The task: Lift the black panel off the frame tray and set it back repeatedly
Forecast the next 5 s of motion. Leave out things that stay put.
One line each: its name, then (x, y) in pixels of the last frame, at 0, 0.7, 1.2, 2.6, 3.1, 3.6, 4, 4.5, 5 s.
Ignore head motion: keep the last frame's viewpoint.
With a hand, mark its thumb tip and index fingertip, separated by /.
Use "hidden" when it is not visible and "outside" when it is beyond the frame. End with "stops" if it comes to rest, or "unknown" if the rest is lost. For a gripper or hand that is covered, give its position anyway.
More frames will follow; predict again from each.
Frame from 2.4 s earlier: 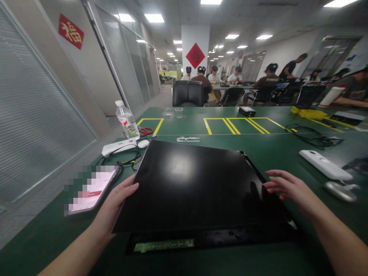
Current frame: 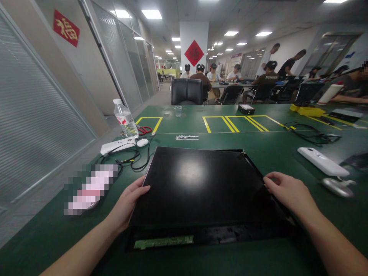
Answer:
left hand: (155, 188)/(157, 172) (155, 192)/(156, 177) (157, 190)/(157, 175) (154, 190)/(153, 178) (155, 192)/(155, 181) (155, 194)/(156, 181) (158, 225)/(169, 202) (150, 230)/(168, 222) (150, 229)/(170, 226)

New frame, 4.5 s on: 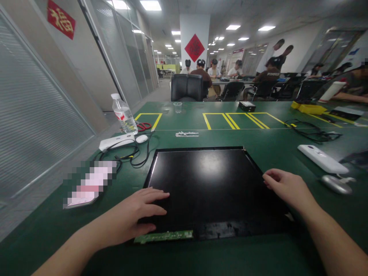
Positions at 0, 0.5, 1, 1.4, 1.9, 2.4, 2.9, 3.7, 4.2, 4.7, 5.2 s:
left hand: (149, 225)/(168, 217) (149, 224)/(169, 221) (149, 223)/(169, 219) (153, 215)/(168, 211) (147, 192)/(147, 188) (147, 190)/(147, 187) (145, 190)/(146, 189) (148, 178)/(147, 171) (153, 180)/(146, 168) (150, 180)/(153, 171) (146, 175)/(152, 167)

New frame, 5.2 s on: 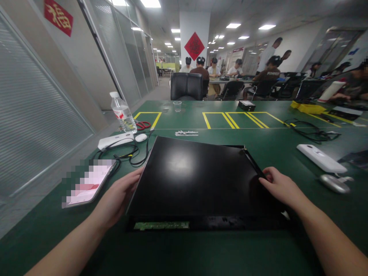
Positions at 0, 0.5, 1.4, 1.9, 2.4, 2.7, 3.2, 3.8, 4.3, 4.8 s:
black glossy panel: (202, 177) (199, 175) (201, 171) (229, 170) (301, 146) (323, 153) (308, 151) (303, 150) (296, 143) (239, 158)
left hand: (145, 174)/(151, 166) (144, 184)/(151, 162) (130, 175)/(139, 156) (144, 177)/(154, 167) (165, 208)/(172, 185) (161, 210)/(171, 187) unknown
right hand: (261, 178)/(262, 175) (261, 175)/(261, 168) (270, 166)/(264, 167) unknown

